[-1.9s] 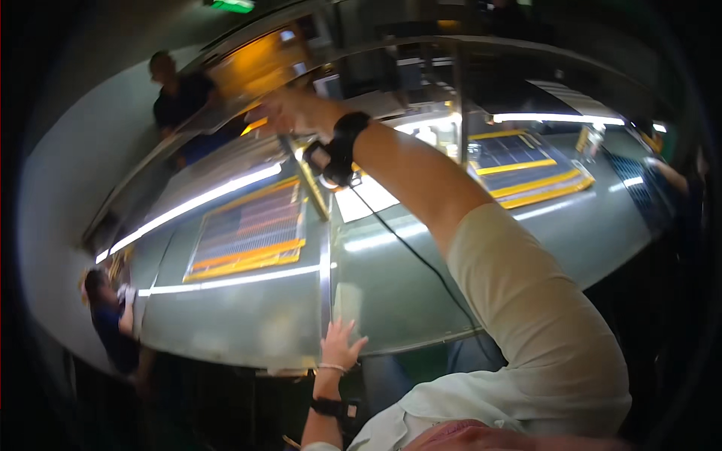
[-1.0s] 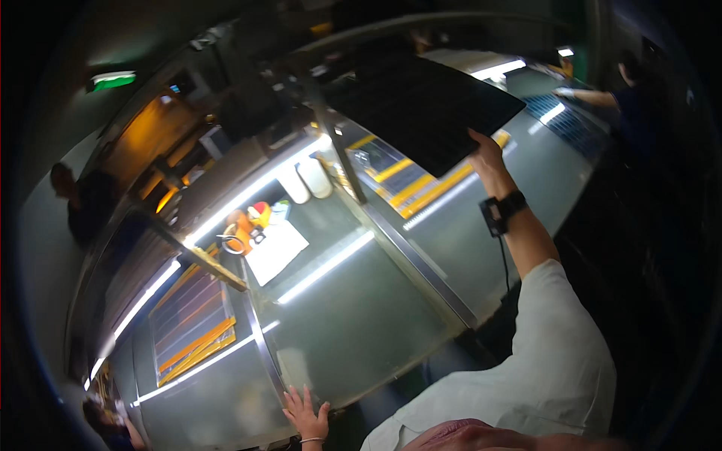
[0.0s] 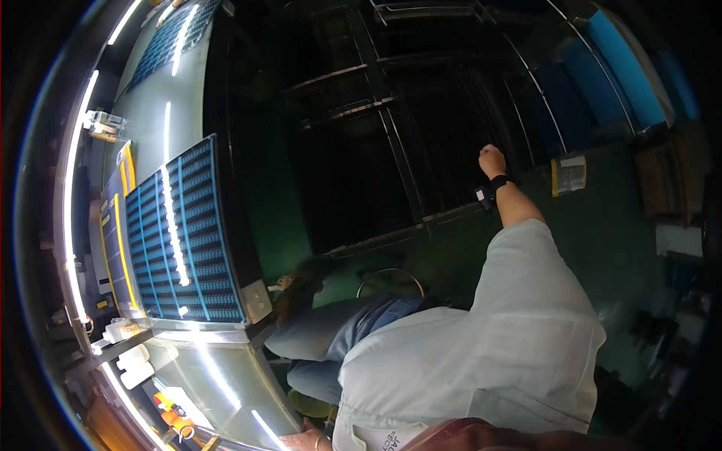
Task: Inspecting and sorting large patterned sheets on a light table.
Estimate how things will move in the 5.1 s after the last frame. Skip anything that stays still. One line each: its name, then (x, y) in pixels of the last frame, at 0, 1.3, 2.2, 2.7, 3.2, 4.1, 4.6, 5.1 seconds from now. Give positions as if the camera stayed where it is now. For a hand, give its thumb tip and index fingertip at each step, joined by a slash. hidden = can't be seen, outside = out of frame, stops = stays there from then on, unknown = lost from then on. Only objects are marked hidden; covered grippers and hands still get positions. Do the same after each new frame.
blue slotted panel: hidden (508, 45) (165, 302) (213, 402) (262, 392) (247, 420) stops
black patterned transparent film: (180, 237) (180, 237) (180, 237) (180, 237) (180, 237) (181, 235) (68, 237) (235, 344)
left hand: (288, 434)/(270, 438) (282, 430)/(261, 432) (254, 412)/(238, 405) (272, 449)/(265, 435) outside (232, 381)/(222, 379) (230, 271)/(194, 266) (201, 419)/(204, 390)
right hand: (481, 151)/(481, 149) (566, 66)/(569, 78) (244, 295)/(204, 253) (292, 407)/(277, 407) (271, 308)/(240, 294) (232, 270)/(231, 262) unknown

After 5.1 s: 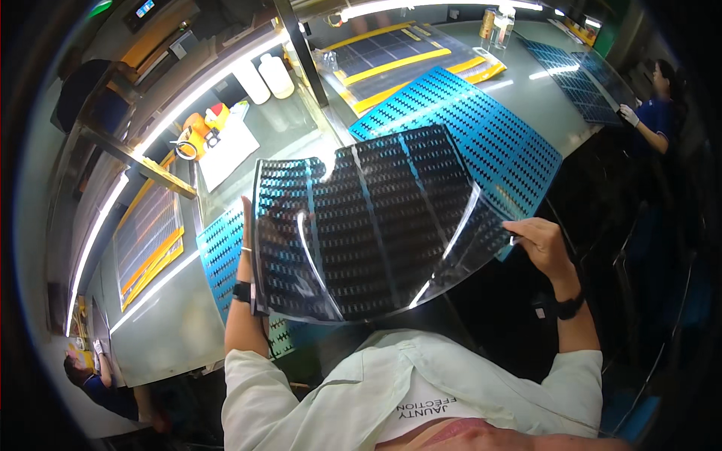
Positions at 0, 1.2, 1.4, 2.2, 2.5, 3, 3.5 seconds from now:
black patterned transparent film: (367, 225) (289, 263) (285, 259) (304, 267) (310, 262) (309, 261) (315, 258)
left hand: (255, 196)/(301, 195) (192, 291)/(195, 285) (190, 285)/(193, 278) (205, 262)/(203, 262) (208, 247)/(193, 236) (205, 246)/(204, 238) (213, 244)/(202, 235)
right hand: (516, 238)/(511, 223) (422, 273)/(424, 277) (423, 269)/(429, 271) (432, 269)/(440, 272) (437, 269)/(444, 272) (435, 269)/(442, 272) (386, 217)/(371, 186)

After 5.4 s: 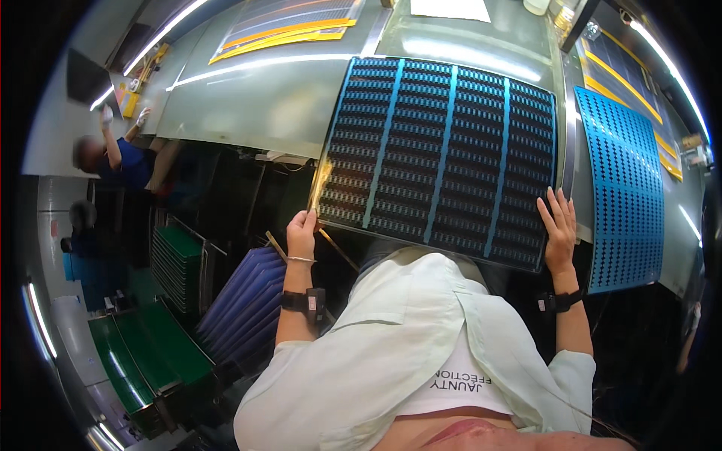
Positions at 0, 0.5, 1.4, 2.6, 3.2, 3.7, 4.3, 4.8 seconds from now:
blue slotted panel: (624, 192) (624, 192) (515, 167) (482, 142) stops
blue slotted panel: (440, 156) (477, 30) hidden hidden hidden hidden hidden hidden
black patterned transparent film: hidden hidden hidden (608, 210) (611, 209) (659, 163) (666, 190) (592, 202)
left hand: (311, 208)/(317, 217) outside (451, 67)/(451, 54) (583, 187)/(586, 192) (578, 158)/(597, 186) (575, 177)/(575, 189) (594, 192)/(591, 209) (547, 108)/(566, 145)
right hand: (552, 218)/(542, 199) (636, 83)/(632, 80) (625, 293)/(617, 296) (544, 287)/(572, 274) (548, 281)/(563, 273) (703, 242)/(707, 228) (698, 295)/(703, 281) (677, 347)/(685, 333)

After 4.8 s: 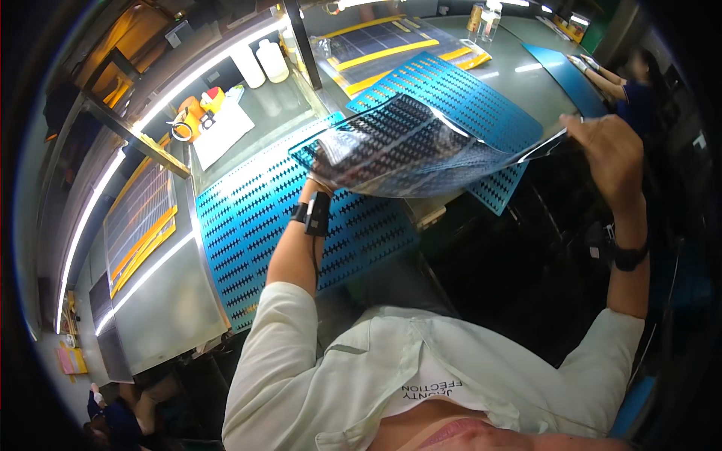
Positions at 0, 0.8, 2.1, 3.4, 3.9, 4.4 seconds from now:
black patterned transparent film: (412, 152) (302, 232) (305, 238) (317, 230) (316, 233) (312, 234)
left hand: (318, 137)/(355, 143) (190, 260)/(195, 254) (207, 225)/(207, 229) (216, 213)/(207, 208) (214, 218)/(202, 209) (218, 217)/(200, 210)
right hand: (582, 135)/(570, 119) (437, 261)/(435, 261) (442, 237)/(448, 241) (396, 196)/(383, 164) (354, 137)/(352, 115) (395, 186)/(390, 158)

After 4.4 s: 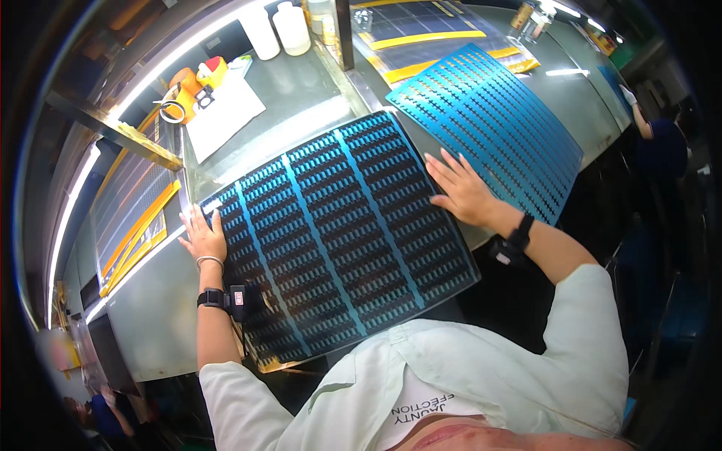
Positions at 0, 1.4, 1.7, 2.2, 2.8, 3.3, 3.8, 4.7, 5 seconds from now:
blue slotted panel: (329, 239) (328, 275) (335, 267) (427, 126) outside hidden hidden hidden hidden
blue slotted panel: (491, 130) (491, 130) (491, 130) (491, 130) (491, 130) (486, 122) (456, 167) (585, 381) (565, 363)
black patterned transparent film: (329, 241) (331, 264) (336, 259) (408, 108) outside hidden hidden hidden hidden
left hand: (216, 215)/(195, 206) (256, 341)/(261, 336) (258, 338)/(260, 351) (170, 229)/(170, 236) (327, 153)/(338, 150) (433, 202)/(433, 207) (418, 212)/(422, 200) (430, 278)/(411, 265) (421, 272)/(407, 261)
right hand: (435, 200)/(432, 166) (466, 243)/(455, 241) (469, 261)/(448, 240) (578, 220)/(568, 176) unknown

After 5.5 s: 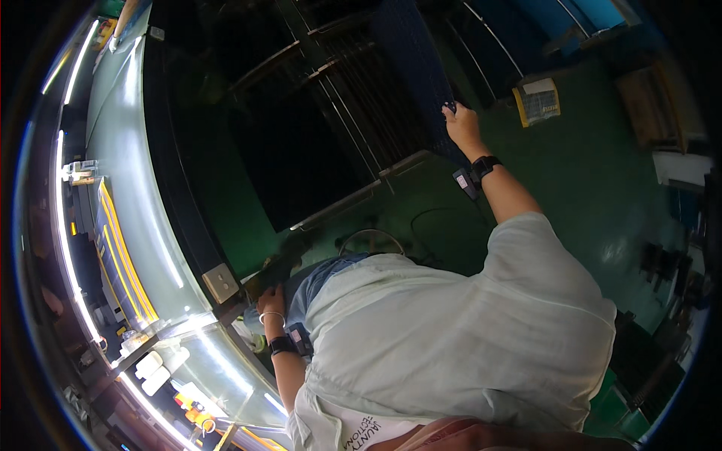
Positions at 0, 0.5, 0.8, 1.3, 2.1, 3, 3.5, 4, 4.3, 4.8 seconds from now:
blue slotted panel: (415, 73) (404, 60) (396, 50) (391, 50) hidden hidden hidden hidden hidden hidden
blue circuit-patterned panel: hidden hidden hidden hidden hidden (81, 293) (153, 232) (155, 242) stops
left hand: (279, 284)/(275, 289) (278, 286)/(275, 287) (280, 285)/(275, 287) (283, 288)/(278, 292) (293, 282)/(289, 287) (330, 344)/(329, 337) (313, 347)/(316, 340) (318, 351)/(318, 346) (318, 354)/(320, 349) (317, 358)/(318, 353)
right hand: (444, 107)/(451, 109) (430, 91)/(436, 89) (422, 85)/(426, 82) (419, 88)/(422, 85) (387, 103)/(391, 91) (76, 300)/(78, 298) (174, 194)/(170, 191) (200, 215)/(212, 216) (293, 151)/(294, 145) (282, 158)/(287, 148)

